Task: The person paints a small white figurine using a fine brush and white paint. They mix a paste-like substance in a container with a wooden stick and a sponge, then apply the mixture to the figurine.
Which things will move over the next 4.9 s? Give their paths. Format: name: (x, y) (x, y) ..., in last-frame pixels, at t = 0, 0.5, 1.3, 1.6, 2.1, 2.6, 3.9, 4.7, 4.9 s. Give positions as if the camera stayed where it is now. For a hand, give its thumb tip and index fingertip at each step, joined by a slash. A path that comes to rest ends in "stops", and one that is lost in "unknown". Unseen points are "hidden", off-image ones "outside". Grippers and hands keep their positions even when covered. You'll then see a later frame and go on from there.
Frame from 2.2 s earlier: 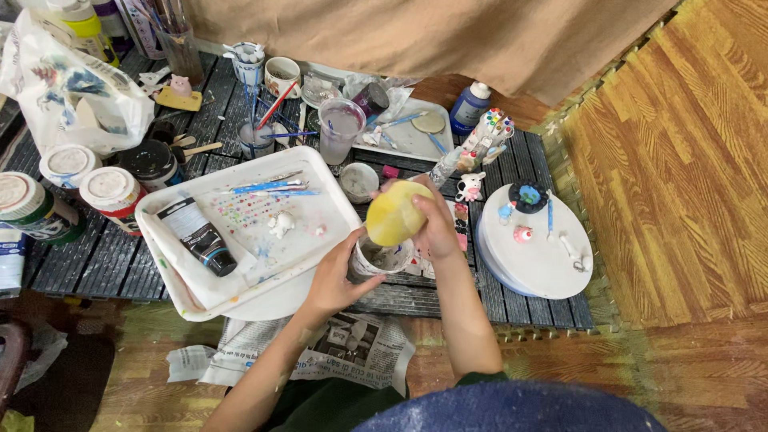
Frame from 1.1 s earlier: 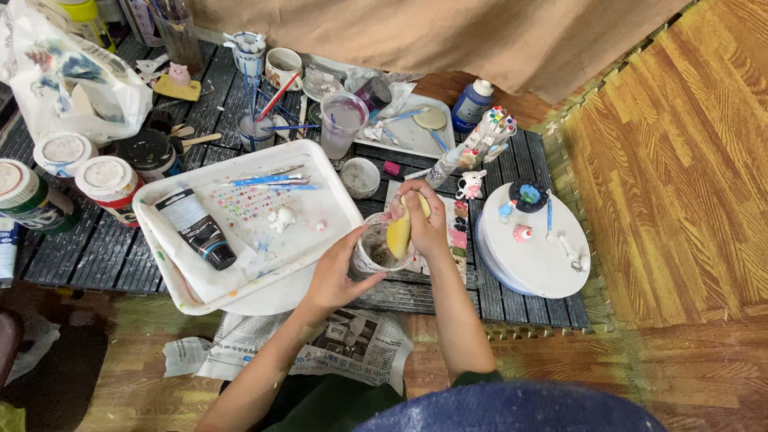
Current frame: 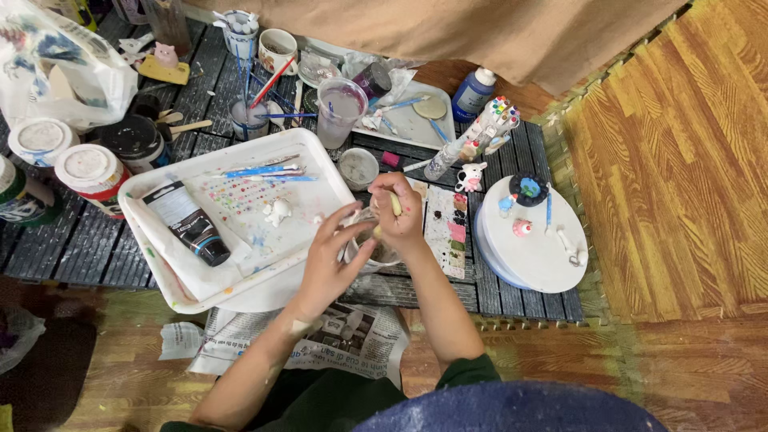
round yellow sponge: (390, 211) (394, 204) (400, 195) (398, 200) (398, 189) (394, 200) (386, 143) stops
plastic cup of grey paste: (374, 245) (382, 241) (382, 241) (382, 241) (379, 235) (382, 241) (375, 263) stops
left hand: (372, 245)/(371, 225) (381, 234)/(382, 227) (381, 231)/(376, 225) (377, 224)/(375, 219) (380, 239)/(376, 210) (396, 268)/(357, 202) (383, 292)/(372, 228) (387, 305)/(368, 256) (386, 300)/(366, 255)
right hand: (377, 189)/(375, 189) (387, 184)/(380, 189) (407, 180)/(398, 176) (413, 173)/(398, 179) (395, 175)/(385, 185) (396, 201)/(396, 184) (398, 271)/(400, 251) (390, 272)/(389, 264) (383, 271)/(382, 266)

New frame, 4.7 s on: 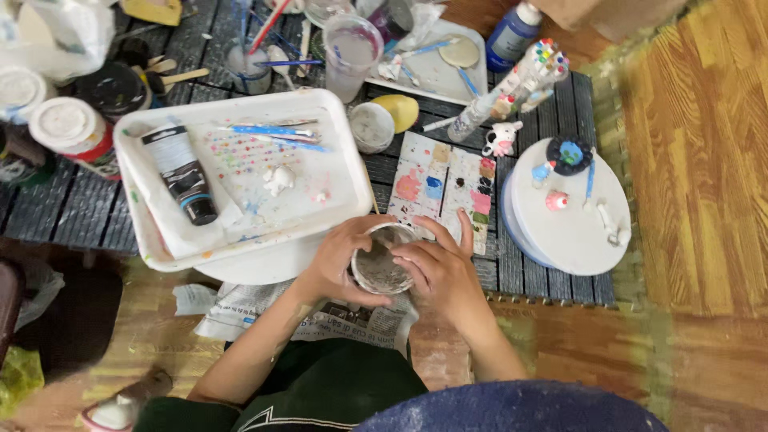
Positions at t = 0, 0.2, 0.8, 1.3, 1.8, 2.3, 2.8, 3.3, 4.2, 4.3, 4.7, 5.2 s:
plastic cup of grey paste: (385, 259) (382, 257) (378, 249) (382, 241) (391, 268) (391, 259) (388, 270) (384, 265) (382, 254) (379, 250) (389, 255) (386, 240)
wooden stirring stick: (386, 245) (382, 249) (376, 237) (379, 236) (382, 244) (384, 253) (382, 254) (380, 256) hidden hidden hidden (398, 235)
left hand: (391, 298)/(370, 247) (391, 293)/(368, 246) (385, 282)/(362, 240) (383, 274)/(363, 230) (395, 300)/(389, 254) (391, 292)/(379, 247) (388, 303)/(390, 254) (385, 299)/(370, 253) (390, 287)/(370, 245) (389, 283)/(366, 241) (398, 291)/(386, 240) (396, 278)/(370, 229)
right hand: (396, 263)/(395, 254) (389, 261)/(387, 255) (386, 257)/(381, 247) (387, 261)/(383, 252) (388, 260)/(387, 252) (396, 274)/(394, 267) (389, 267)/(384, 261) (391, 280)/(391, 272) (383, 245)/(376, 238) (375, 245)/(369, 241) (396, 250)/(387, 244) (411, 262)/(412, 254)

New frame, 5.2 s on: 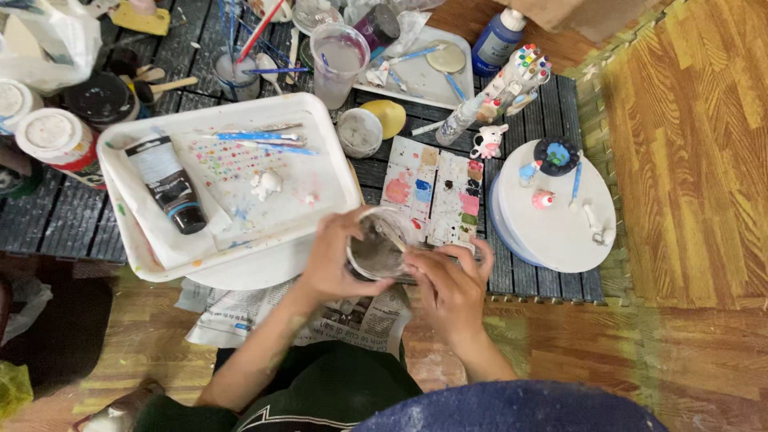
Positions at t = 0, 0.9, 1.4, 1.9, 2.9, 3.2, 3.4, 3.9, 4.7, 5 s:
plastic cup of grey paste: (380, 244) (371, 257) (367, 255) (368, 264) (377, 272) (382, 281) (387, 283) (384, 268) (398, 269) (387, 264)
wooden stirring stick: (392, 238) (379, 248) (371, 254) (362, 259) (383, 248) (383, 252) (383, 254) (384, 259) stops
left hand: (390, 281)/(364, 232) (389, 292)/(374, 246) (379, 280)/(352, 249) (378, 279)/(351, 260) (381, 285)/(361, 266) (384, 290)/(372, 270) (387, 275)/(374, 268) (388, 286)/(368, 258) (405, 284)/(392, 236) (389, 273)/(372, 223)
right hand: (405, 265)/(406, 257) (371, 243)/(378, 240) (379, 269)/(379, 256) (365, 269)/(369, 261) (393, 269)/(390, 249) (381, 275)/(379, 265) (390, 287)/(385, 276) (395, 282)/(395, 268) stops

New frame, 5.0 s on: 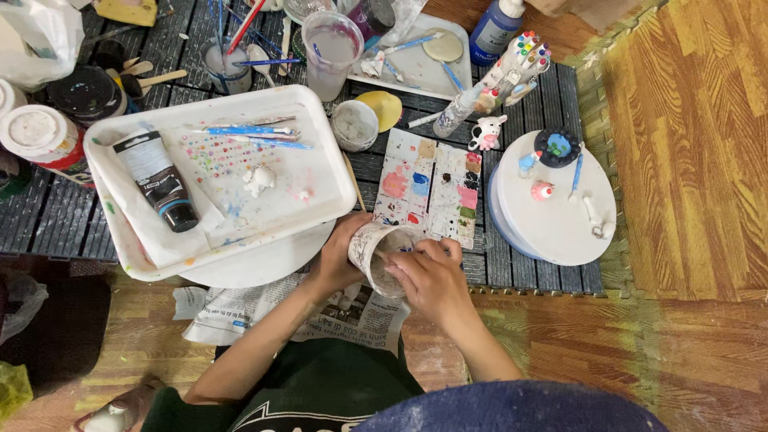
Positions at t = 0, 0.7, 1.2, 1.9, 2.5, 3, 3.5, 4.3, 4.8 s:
plastic cup of grey paste: (383, 257) (381, 258) (381, 253) (378, 264) (380, 263) (372, 267) (380, 279) stops
wooden stirring stick: (384, 256) (382, 256) (383, 260) (388, 257) (382, 255) (363, 256) (370, 259) (377, 266) (381, 266)
left hand: (386, 266)/(367, 216) (371, 252)/(359, 220) (374, 289)/(369, 227) (372, 276)/(364, 240) (366, 299)/(363, 240) (370, 295)/(371, 244) (371, 290)/(374, 248) (369, 288)/(377, 250) (371, 279)/(376, 250)
right hand: (388, 270)/(390, 259) (392, 266)/(397, 262) (396, 262)/(401, 256) (403, 263)/(409, 259) (395, 271)/(396, 259) (368, 259)/(376, 259) (375, 279)/(372, 262) (390, 293)/(382, 276) (389, 288)/(392, 278)

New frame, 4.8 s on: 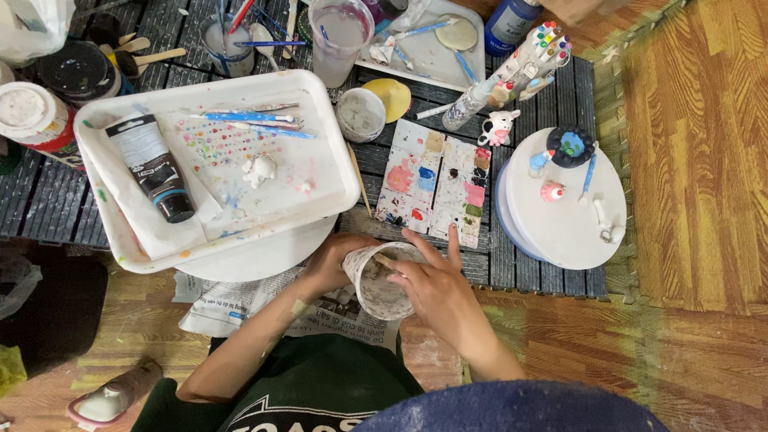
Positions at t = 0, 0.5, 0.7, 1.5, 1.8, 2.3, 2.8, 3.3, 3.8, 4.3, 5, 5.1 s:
plastic cup of grey paste: (386, 278) (388, 267) (388, 267) (387, 268) (384, 269) (382, 267) (381, 252) (381, 250) (394, 257) (354, 249) (247, 173) (243, 173)
wooden stirring stick: (386, 262) (401, 259) (383, 270) (381, 256) (382, 257) (375, 254) (370, 256) (347, 290) (125, 157) stops
left hand: (374, 274)/(381, 244) (375, 275)/(375, 239) (377, 276)/(376, 239) (377, 273)/(376, 236) (376, 270)/(376, 237) (373, 262)/(370, 231) (376, 262)/(356, 215) (374, 281)/(355, 231) (377, 290)/(369, 224) (329, 266)/(335, 189) (233, 164)/(226, 119) (231, 165)/(224, 124)
right hand: (394, 285)/(397, 274) (418, 271)/(422, 266) (392, 280)/(400, 271) (399, 268)/(408, 262) (389, 267)/(397, 265) (380, 261)/(390, 256) (389, 253)/(399, 250) (377, 272)/(385, 262) (378, 307)/(428, 223) (356, 324)/(386, 211) (259, 233)/(264, 114) (257, 233)/(259, 113)

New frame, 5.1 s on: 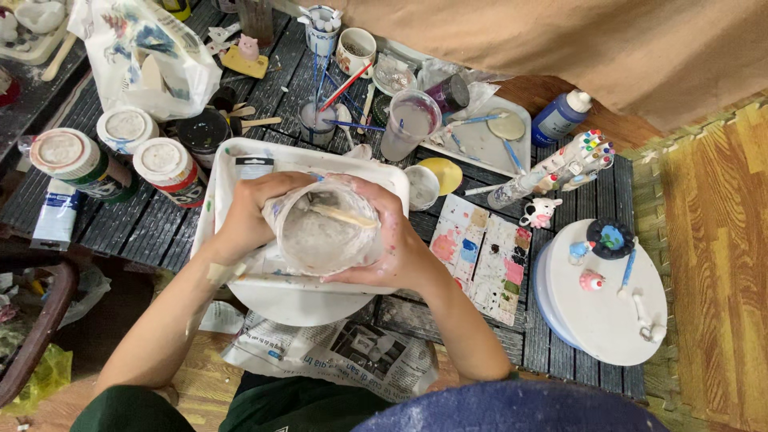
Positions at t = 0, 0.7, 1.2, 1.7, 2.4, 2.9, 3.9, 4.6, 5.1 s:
plastic cup of grey paste: (324, 227) (321, 228) (293, 211) (303, 213) (306, 239) (306, 240) (309, 244) (315, 246) (316, 247)
dark blue fine paintbrush: (401, 124) (401, 124) (401, 124) (423, 108) (439, 247) (345, 264) (356, 273) (367, 278) (356, 272)
left hand: (310, 216)/(313, 183) (310, 215)/(309, 191) (296, 214)/(293, 184) (298, 225)/(293, 189) (304, 222)/(301, 197) (302, 225)/(298, 198) (300, 230)/(298, 201) (301, 233)/(297, 215) (301, 229)/(295, 208)
right hand: (326, 280)/(357, 187) (322, 280)/(349, 188) (437, 141)/(437, 130) (429, 91)/(431, 88) (548, 265)/(558, 247) (337, 264)/(330, 259) (337, 263)/(336, 257) (352, 261)/(349, 263) (344, 276)/(336, 263)

